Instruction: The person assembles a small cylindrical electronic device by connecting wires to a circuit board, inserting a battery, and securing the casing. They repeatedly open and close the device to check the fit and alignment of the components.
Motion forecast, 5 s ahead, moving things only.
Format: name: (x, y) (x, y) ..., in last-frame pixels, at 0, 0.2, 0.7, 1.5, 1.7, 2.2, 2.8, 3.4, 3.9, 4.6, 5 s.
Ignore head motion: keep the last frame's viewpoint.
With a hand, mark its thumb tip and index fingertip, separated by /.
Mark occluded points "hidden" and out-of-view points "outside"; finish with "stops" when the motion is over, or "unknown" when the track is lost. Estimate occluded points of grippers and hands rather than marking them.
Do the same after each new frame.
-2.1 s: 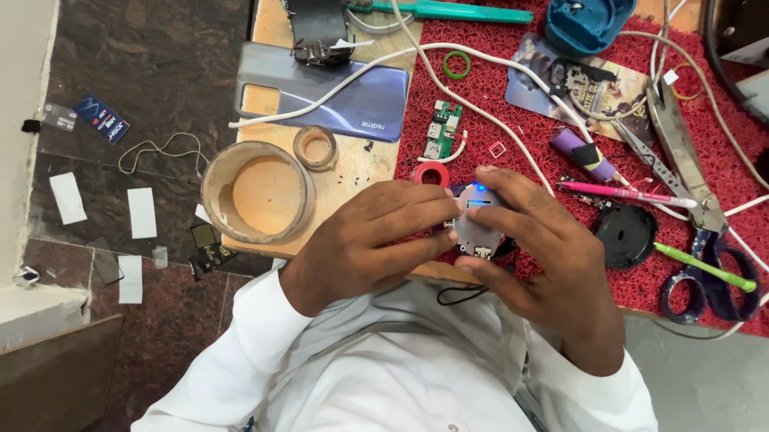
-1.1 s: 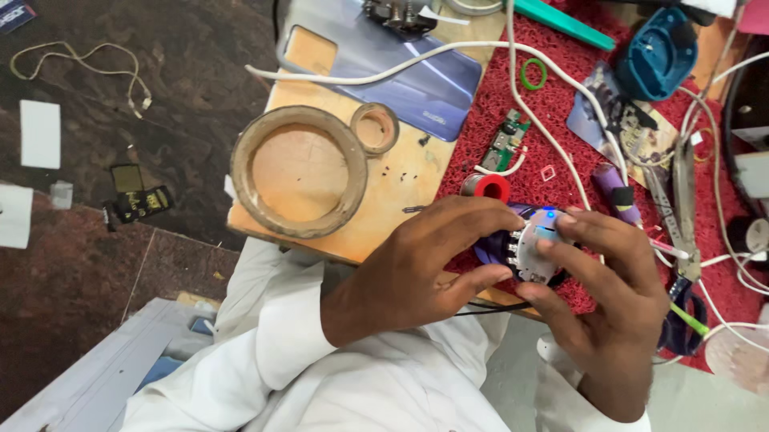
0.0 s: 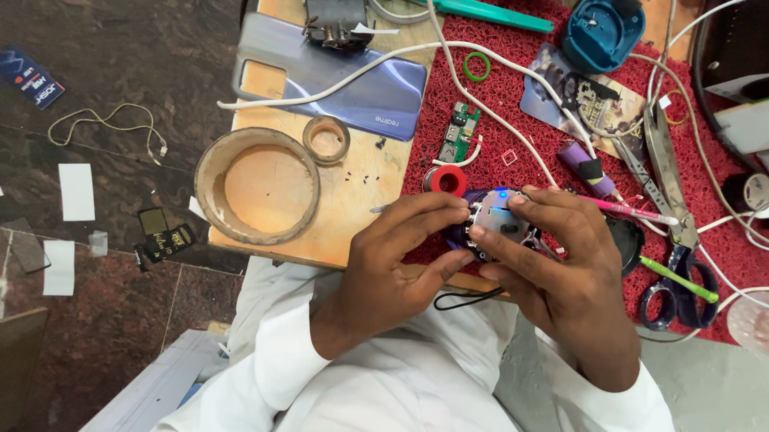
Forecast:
left hand: (463, 258)/(459, 210) (464, 259)/(458, 221) (462, 259)/(463, 226) (462, 275)/(465, 237) (465, 269)/(460, 218) (470, 261)/(468, 195) (459, 248)/(463, 200) (454, 258)/(460, 233) (452, 260)/(462, 234) (451, 262)/(459, 232) (471, 270)/(481, 223)
right hand: (479, 271)/(478, 231) (482, 269)/(480, 230) (484, 271)/(481, 231) (485, 267)/(485, 226) (483, 266)/(484, 226) (481, 267)/(481, 226) (485, 263)/(483, 224) (488, 263)/(484, 222) (488, 264)/(485, 223) (488, 262)/(485, 224) (483, 260)/(519, 218)

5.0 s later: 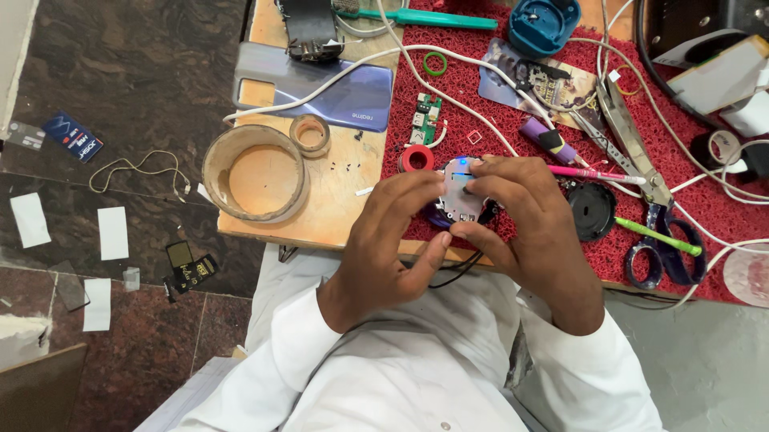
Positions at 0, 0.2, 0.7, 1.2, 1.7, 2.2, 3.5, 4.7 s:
purple cylindrical device with round circuit board: (461, 193) (462, 193) (467, 193) (472, 194) (477, 189) (480, 190) (478, 207) (495, 201)
left hand: (440, 236)/(438, 187) (437, 233)/(444, 205) (427, 234)/(460, 203) (437, 233)/(461, 211) (457, 228)/(507, 192) (465, 229)/(506, 192) (499, 208)/(495, 199) (499, 247)/(502, 205)
right hand: (451, 228)/(474, 185) (454, 232)/(473, 196) (495, 231)/(518, 182) (515, 239)/(537, 204) (513, 222)/(521, 204) (515, 221)/(515, 207) (515, 220)/(526, 203) (552, 230)/(580, 212)

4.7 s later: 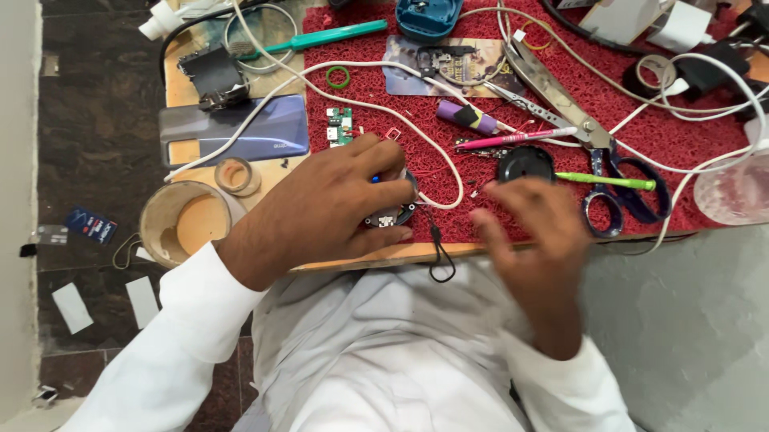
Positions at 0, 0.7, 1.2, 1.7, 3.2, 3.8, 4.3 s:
purple cylindrical device with round circuit board: (390, 199) (386, 197) (381, 198) (375, 195) (385, 183) (388, 181) (393, 181)
round black plastic cover: (526, 172) (537, 177) (500, 181) (434, 183) (415, 186) (421, 184) (428, 186)
left hand: (408, 242)/(398, 201) (403, 240)/(396, 204) (401, 234)/(394, 205) (402, 233)/(395, 201) (407, 214)/(393, 191) (411, 209)/(394, 188) (416, 212)/(396, 188)
right hand: (474, 210)/(491, 186) (513, 210)/(580, 116) (509, 211)/(536, 194) (444, 220)/(446, 180) (404, 240)/(443, 160) (402, 231)/(457, 164) (402, 232)/(469, 169)

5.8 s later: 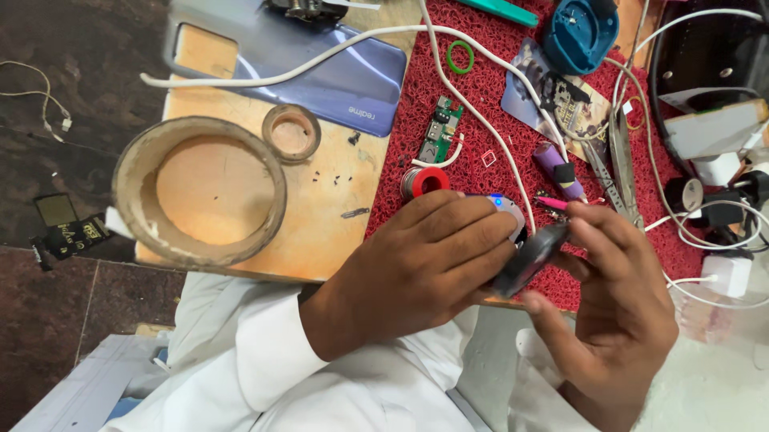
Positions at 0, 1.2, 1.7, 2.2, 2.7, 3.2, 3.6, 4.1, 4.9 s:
purple cylindrical device with round circuit board: (495, 227) (461, 272) (462, 256) (463, 246) (489, 241) (502, 248) (505, 251) (499, 252) (486, 251)
round black plastic cover: (531, 259) (506, 258) (505, 248) (513, 240) (545, 258) (553, 273) (554, 271) (558, 264) (519, 264)
left hand: (497, 290)/(506, 245) (483, 310)/(500, 216) (481, 302)/(482, 194) (485, 301)/(471, 179) (487, 303)/(482, 196) (483, 303)/(477, 228) (471, 298)/(466, 239) (468, 299)/(462, 240) (473, 303)/(470, 239)
right hand: (524, 294)/(582, 225) (494, 305)/(519, 243) (494, 297)/(512, 237) (501, 287)/(525, 226) (523, 303)/(557, 246) (525, 317)/(565, 262) (524, 322)/(567, 263) (520, 313)/(622, 244) (524, 316)/(537, 263)

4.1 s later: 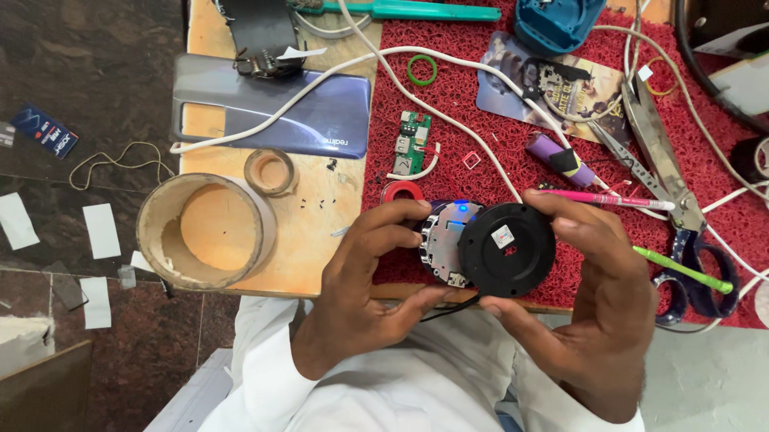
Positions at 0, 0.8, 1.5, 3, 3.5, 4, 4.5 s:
purple cylindrical device with round circuit board: (451, 242) (431, 244) (412, 255) (460, 236) (459, 239) (455, 242) (448, 245)
round black plastic cover: (507, 250) (478, 252) (467, 243) (533, 256) (522, 261) (509, 270) (492, 298)
left hand: (443, 292)/(411, 234) (445, 296)/(414, 232) (445, 299)/(424, 235) (446, 304)/(424, 233) (446, 303)/(427, 238) (452, 305)/(424, 240) (492, 346)/(439, 286)
right hand: (480, 304)/(566, 221) (494, 307)/(491, 250) (495, 290)/(477, 240) (519, 309)/(554, 234) (494, 306)/(550, 239) (478, 322)/(588, 235) (444, 344)/(535, 265)

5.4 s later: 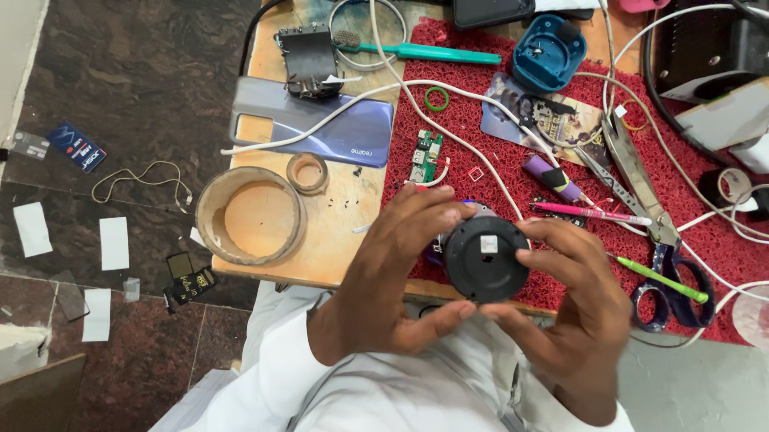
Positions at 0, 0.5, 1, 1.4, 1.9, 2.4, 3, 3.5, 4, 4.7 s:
purple cylindrical device with round circuit board: (447, 240) (447, 240) (447, 240) (449, 218) (442, 215) (461, 212) (458, 212) (465, 216) (468, 221) (464, 224)
round black plastic cover: (487, 258) (481, 235) (476, 238) (477, 240) (478, 233) (508, 242) (509, 245) (546, 224) (531, 233) (578, 230)
left hand: (468, 308)/(452, 214) (469, 281)/(453, 192) (451, 277)/(432, 207) (446, 283)/(437, 230) (452, 262)/(437, 210) (452, 275)/(433, 214) (443, 264)/(435, 216) (435, 261)/(429, 219) stops
right hand: (476, 310)/(524, 249) (468, 284)/(516, 222) (466, 284)/(499, 225) (468, 286)/(496, 230) (473, 281)/(494, 227) (493, 300)/(525, 228) (488, 286)/(528, 232) (520, 258)/(574, 217) (504, 275)/(573, 221) (548, 265)/(633, 224)

